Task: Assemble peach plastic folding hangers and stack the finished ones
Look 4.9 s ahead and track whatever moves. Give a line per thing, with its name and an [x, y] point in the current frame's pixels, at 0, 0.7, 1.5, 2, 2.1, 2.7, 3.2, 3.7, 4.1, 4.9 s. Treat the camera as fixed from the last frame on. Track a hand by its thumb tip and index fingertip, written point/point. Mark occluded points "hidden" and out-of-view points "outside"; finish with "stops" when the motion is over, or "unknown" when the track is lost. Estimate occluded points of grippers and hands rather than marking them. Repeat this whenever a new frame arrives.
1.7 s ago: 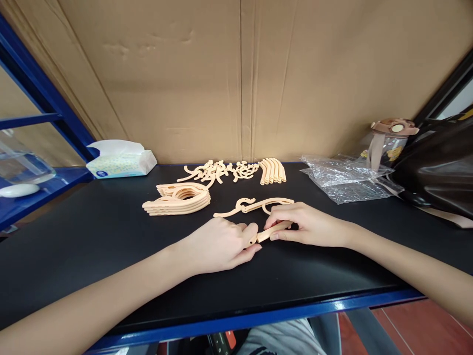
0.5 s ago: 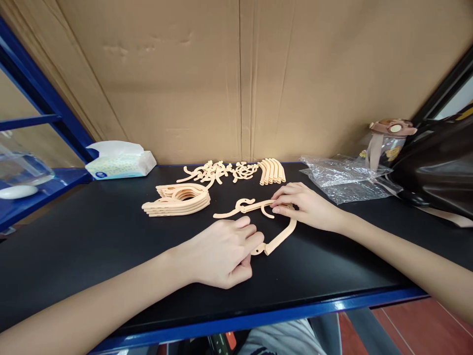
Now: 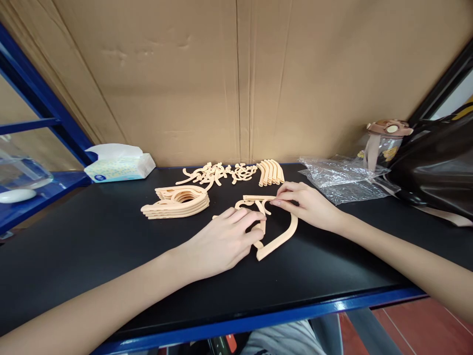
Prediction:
peach plastic folding hanger: [273, 225] [269, 226] [267, 226] [273, 241] [269, 244] [257, 247] [245, 234] [241, 226] [244, 228] [243, 220]
peach plastic hanger hook piece: [237, 204] [237, 204] [237, 204] [237, 204] [237, 204] [241, 204] [265, 207] [272, 218] [271, 215] [273, 211]
left hand: [246, 238]/[256, 241] [254, 257]/[257, 250] [250, 229]/[251, 225] [252, 234]/[254, 229] [254, 235]/[258, 230] [259, 247]/[267, 241] [245, 224]/[253, 224] [243, 217]/[248, 218] [256, 246]/[254, 240] [244, 220]/[254, 205]
right hand: [275, 203]/[272, 207] [274, 206]/[272, 210] [274, 222]/[273, 227] [281, 243]/[281, 244] [280, 242]/[277, 244] [267, 223]/[250, 211] [274, 209]/[279, 216] [284, 215]/[272, 223] [277, 226]/[273, 224] [277, 207]/[279, 214]

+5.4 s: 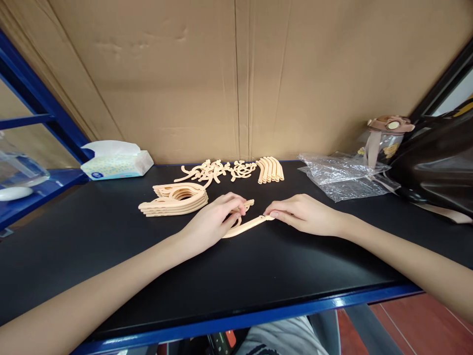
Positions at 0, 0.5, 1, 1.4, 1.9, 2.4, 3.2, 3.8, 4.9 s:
peach plastic folding hanger: [239, 221] [239, 225] [243, 223] [242, 219] [242, 216] [244, 215] [245, 214] [246, 217] [249, 219]
peach plastic hanger hook piece: [271, 217] [276, 215] [272, 206] [272, 211] [273, 210] [272, 212] [273, 212] [273, 216] [275, 220]
left hand: [239, 212]/[244, 220] [244, 214]/[248, 214] [247, 239]/[242, 239] [248, 230]/[241, 233] [248, 228]/[242, 232] [249, 228]/[242, 233] [250, 226]/[250, 233] [252, 227]/[251, 236] [254, 229]/[259, 234]
right hand: [272, 215]/[268, 221] [271, 225]/[268, 224] [273, 210]/[277, 218] [270, 215]/[271, 221] [267, 220]/[275, 219] [266, 220]/[284, 222] [266, 218]/[282, 223] [266, 221]/[279, 225] [268, 223]/[279, 221]

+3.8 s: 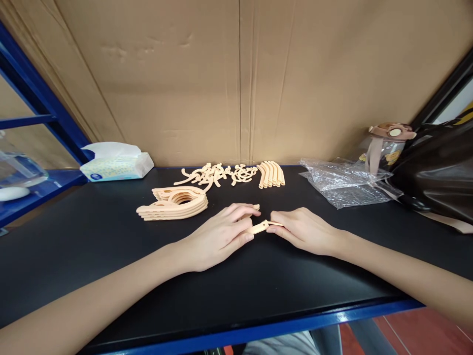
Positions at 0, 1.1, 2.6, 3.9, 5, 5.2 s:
peach plastic hanger hook piece: [275, 224] [277, 228] [282, 232] [264, 221] [259, 228] [255, 227]
left hand: [253, 235]/[252, 244] [255, 237]/[260, 242] [256, 240]/[255, 217] [255, 243]/[244, 200] [242, 217]/[240, 203] [250, 228]/[243, 203]
right hand: [268, 228]/[281, 233] [270, 231]/[281, 229] [284, 237]/[287, 238] [278, 228]/[268, 233] [272, 256]/[260, 239] [277, 245]/[259, 239]

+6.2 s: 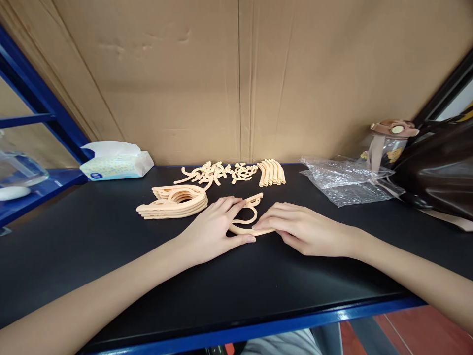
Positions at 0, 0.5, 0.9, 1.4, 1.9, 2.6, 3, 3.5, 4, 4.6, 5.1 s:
peach plastic folding hanger: [247, 216] [248, 217] [258, 226] [266, 227] [258, 225] [254, 215] [254, 216] [248, 186] [171, 178] [178, 190] [178, 192]
peach plastic hanger hook piece: [251, 221] [252, 223] [264, 229] [274, 222] [266, 214] [260, 203] [260, 204] [254, 174] hidden hidden hidden
left hand: [255, 238]/[248, 202] [253, 234]/[251, 206] [233, 216]/[251, 215] [252, 236]/[260, 212] [255, 247]/[257, 206] [253, 239]/[253, 195] [252, 237]/[253, 197] [242, 208]/[238, 167] [169, 189]/[169, 161] [175, 199]/[181, 174] [176, 201]/[182, 180]
right hand: [285, 230]/[257, 234] [277, 229]/[260, 226] [281, 212]/[264, 208] [278, 214]/[262, 206] [272, 216]/[269, 212] [273, 216]/[274, 221] [272, 217]/[274, 223] [282, 183]/[272, 204] [277, 199]/[272, 211] [278, 206]/[273, 214] [278, 207]/[273, 214]

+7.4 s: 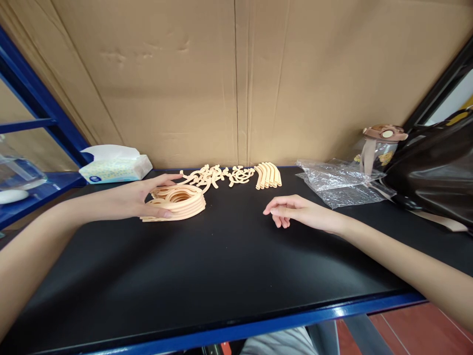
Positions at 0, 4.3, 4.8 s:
left hand: [174, 209]/[182, 175] [185, 181]/[182, 158] [203, 199]/[206, 177]

